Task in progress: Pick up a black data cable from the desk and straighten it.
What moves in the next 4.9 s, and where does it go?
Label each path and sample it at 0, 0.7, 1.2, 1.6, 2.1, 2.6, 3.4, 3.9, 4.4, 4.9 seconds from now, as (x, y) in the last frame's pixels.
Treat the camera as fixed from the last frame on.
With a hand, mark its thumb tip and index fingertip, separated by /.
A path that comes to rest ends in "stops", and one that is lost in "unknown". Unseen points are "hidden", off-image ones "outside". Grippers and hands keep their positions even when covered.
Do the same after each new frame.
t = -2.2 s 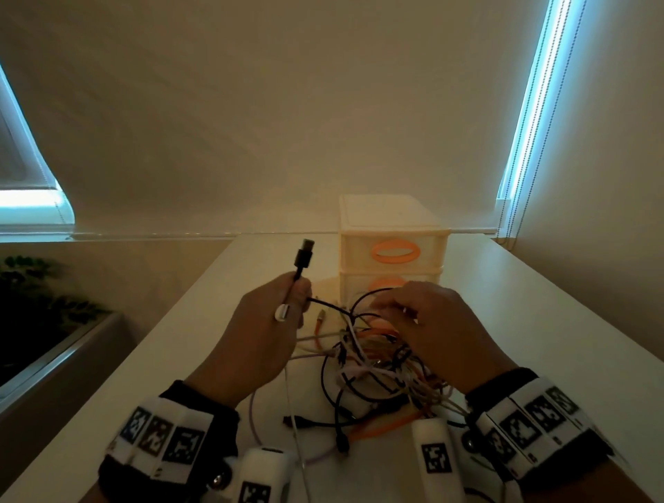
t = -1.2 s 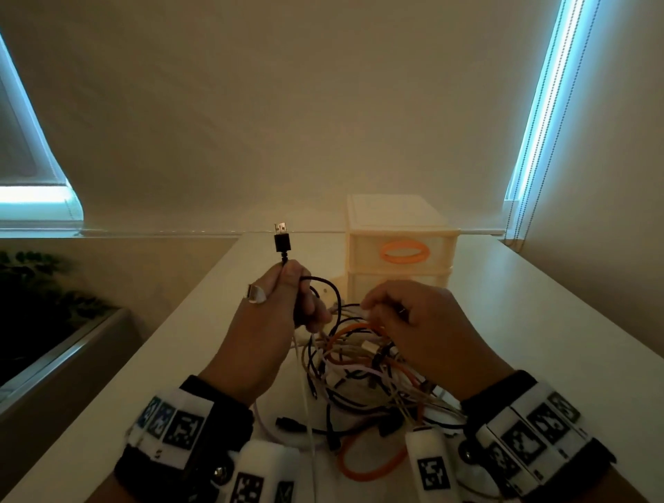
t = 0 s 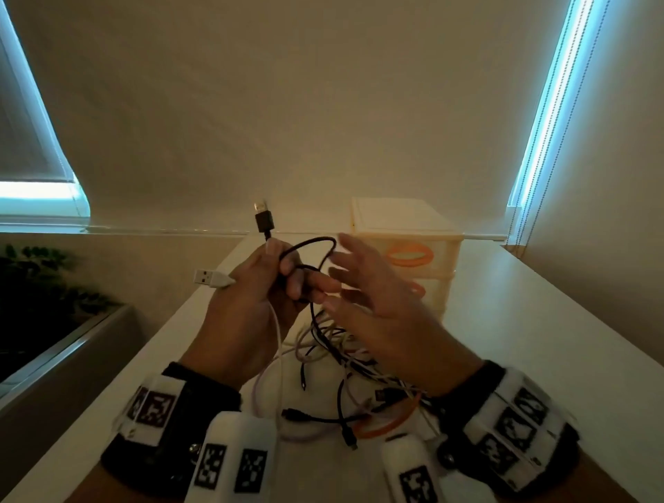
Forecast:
black USB data cable: (324, 241) (299, 202) (335, 235) (330, 226) (333, 237) (322, 322) (323, 321) (338, 285) (316, 253) (304, 322)
white USB cable: (279, 342) (250, 342) (287, 363) (305, 372) (306, 362) (302, 348) (281, 344) (267, 348) (269, 338) (287, 354)
tangled bundle of colored cables: (351, 373) (375, 336) (384, 366) (370, 372) (367, 367) (386, 359) (366, 362) (394, 353) (385, 325) (358, 378)
left hand: (270, 240)/(289, 273) (241, 230)/(250, 260) (287, 261)/(309, 290) (308, 262)/(337, 292) (307, 262)/(335, 301) (307, 254)/(343, 227) (270, 249)/(293, 255) (259, 241)/(275, 241) (259, 237)/(299, 233) (268, 252)/(306, 257)
right hand: (322, 300)/(331, 238) (373, 203)/(360, 151) (386, 253)/(387, 212) (337, 278)/(328, 208) (321, 269)/(308, 223) (383, 237)/(391, 269) (360, 330)/(364, 345) (404, 257)/(417, 273) (328, 189)/(354, 189) (317, 331)/(293, 312)

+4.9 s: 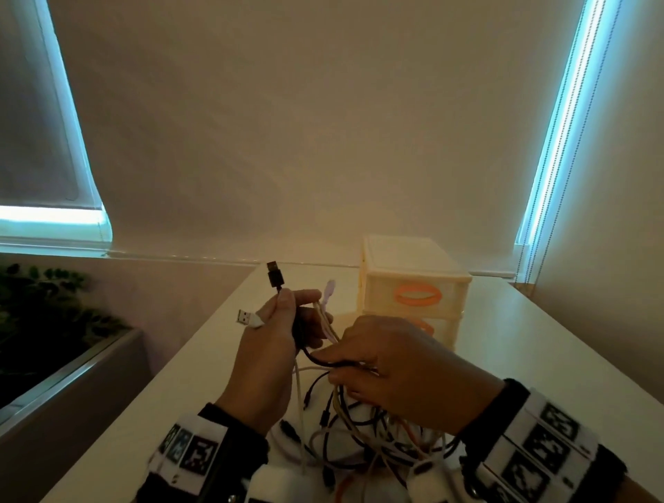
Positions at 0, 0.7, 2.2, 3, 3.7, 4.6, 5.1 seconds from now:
black USB data cable: (316, 361) (308, 363) (302, 357) (346, 346) (291, 339) (348, 362) (362, 362)
white USB cable: (299, 392) (290, 399) (271, 386) (319, 400) (259, 385) (326, 383) (337, 395)
tangled bundle of colored cables: (368, 420) (362, 411) (394, 411) (392, 422) (393, 381) (385, 405) (394, 405)
left hand: (285, 291)/(320, 296) (273, 297)/(301, 302) (253, 282)/(271, 279) (310, 304)/(341, 316) (233, 304)/(232, 310) (336, 376)/(331, 404) (329, 384)/(339, 390)
right hand: (330, 370)/(307, 350) (347, 383)/(338, 354) (344, 369)/(350, 383) (383, 357)/(368, 334) (453, 334)/(437, 336) (411, 413)/(410, 412) (417, 433)/(435, 423)

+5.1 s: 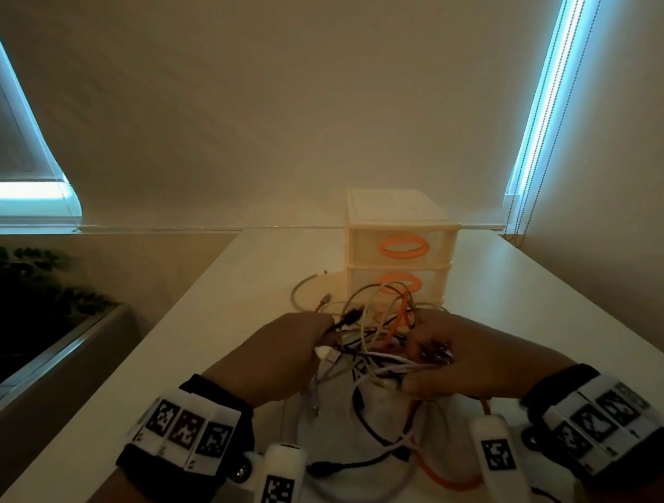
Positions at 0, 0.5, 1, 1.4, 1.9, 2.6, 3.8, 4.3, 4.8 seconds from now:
black USB data cable: (348, 318) (313, 303) (321, 291) (294, 305) (308, 289) (311, 300) (309, 296) (277, 277) (321, 305)
white USB cable: (324, 353) (269, 385) (296, 391) (257, 376) (275, 362) (281, 379) (273, 358) (239, 351) (267, 368)
tangled bundle of colored cables: (382, 358) (403, 321) (394, 356) (392, 331) (407, 325) (405, 362) hidden (399, 333) (437, 339)
left hand: (315, 342)/(325, 348) (278, 301)/(290, 308) (315, 307)/(319, 323) (259, 298)/(265, 305) (286, 278)/(294, 303) (292, 286)/(297, 314) (275, 269)/(286, 289) (230, 266)/(235, 272) (299, 296)/(302, 323)
right hand: (404, 383)/(424, 373) (450, 303)/(454, 308) (422, 357)/(421, 349) (456, 352)/(455, 352) (477, 291)/(472, 271) (491, 295)/(482, 256) unknown

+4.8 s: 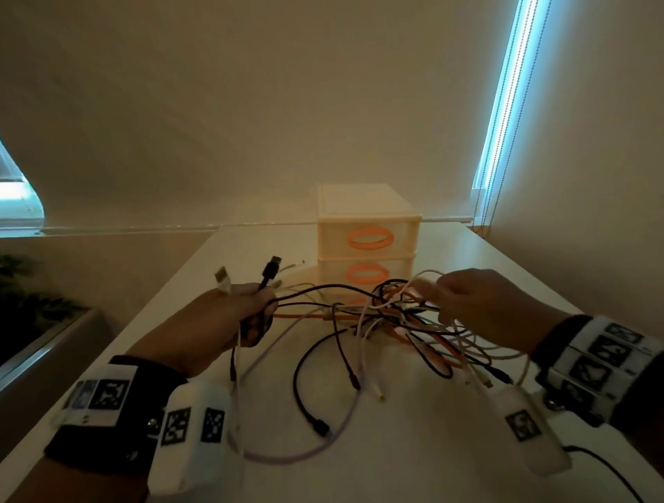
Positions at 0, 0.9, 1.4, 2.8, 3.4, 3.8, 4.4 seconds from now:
black USB data cable: (290, 296) (351, 359) (363, 372) (320, 320) (300, 266) (319, 293) (283, 255)
white USB cable: (239, 358) (290, 418) (378, 382) (305, 379) (274, 364) (294, 371) (262, 352)
tangled bundle of colored cables: (399, 322) (364, 334) (358, 343) (362, 342) (388, 305) (378, 335) (400, 274)
left hand: (269, 288)/(271, 313) (351, 311)/(336, 349) (374, 377)/(354, 402) (328, 286)/(324, 311) (284, 265)/(285, 290) (320, 286)/(313, 311) (250, 256)/(249, 276)
right hand: (417, 282)/(437, 317) (364, 361)/(380, 335) (370, 370)/(379, 340) (366, 342)/(346, 308) (426, 272)/(420, 272) (367, 325)/(374, 307) (435, 251)/(442, 262)

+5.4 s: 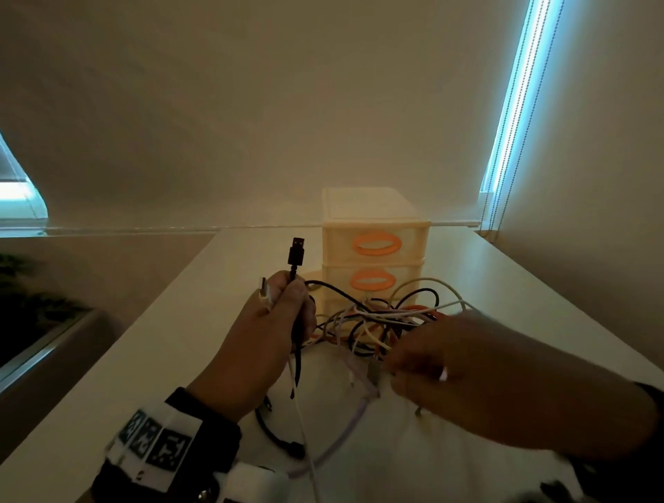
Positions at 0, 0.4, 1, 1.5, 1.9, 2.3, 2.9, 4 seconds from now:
black USB data cable: (316, 283) (315, 278) (306, 277) (308, 280) (303, 284) (293, 285) (283, 286) (289, 290)
white USB cable: (294, 389) (280, 401) (276, 394) (278, 395) (274, 389) (264, 384) (254, 379) (247, 381)
tangled bundle of colored cables: (379, 327) (380, 326) (369, 316) (368, 318) (369, 323) (374, 330) (370, 329) (372, 339)
left hand: (301, 278)/(303, 311) (296, 278)/(301, 299) (283, 277)/(286, 296) (286, 284)/(288, 304) (277, 282)/(278, 303) (257, 279)/(261, 295) (249, 279)/(250, 294) (245, 281)/(251, 299)
right hand: (389, 379)/(385, 384) (397, 323)/(396, 308) (380, 313)/(375, 321) (368, 315)/(368, 318) (394, 295)/(385, 303) (411, 328)/(392, 315) (404, 314)/(419, 331) (397, 333)/(412, 303)

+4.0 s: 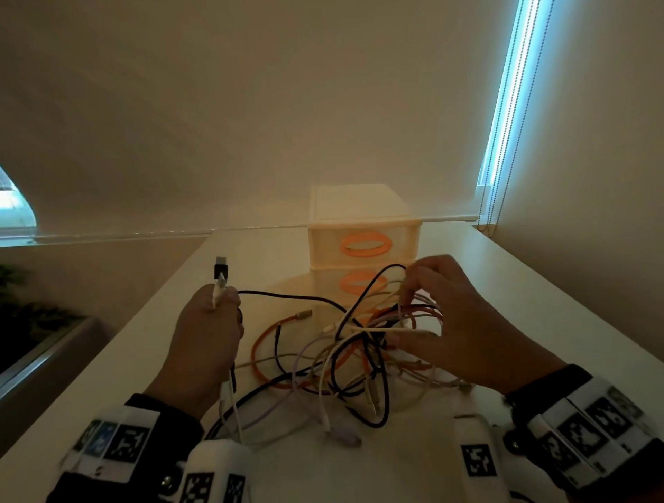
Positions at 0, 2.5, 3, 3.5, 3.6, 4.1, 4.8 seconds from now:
black USB data cable: (275, 296) (276, 300) (276, 299) (242, 293) (243, 293) (303, 310) (249, 314)
white USB cable: (231, 394) (243, 399) (244, 402) (209, 382) (209, 383) (258, 389) (201, 354)
tangled bundle of colored cables: (361, 347) (400, 335) (387, 343) (402, 324) (404, 324) (443, 325) (443, 325)
left hand: (228, 288)/(234, 306) (234, 293)/(237, 309) (231, 289)/(234, 305) (168, 290)/(176, 296) (170, 286)/(179, 293) (272, 291)/(271, 316) (188, 268)/(199, 264)
right hand: (388, 340)/(403, 307) (450, 283)/(440, 284) (390, 404)/(421, 359) (449, 330)/(457, 328) (446, 329)/(460, 331) (314, 307)/(316, 253) (364, 312)/(394, 362)

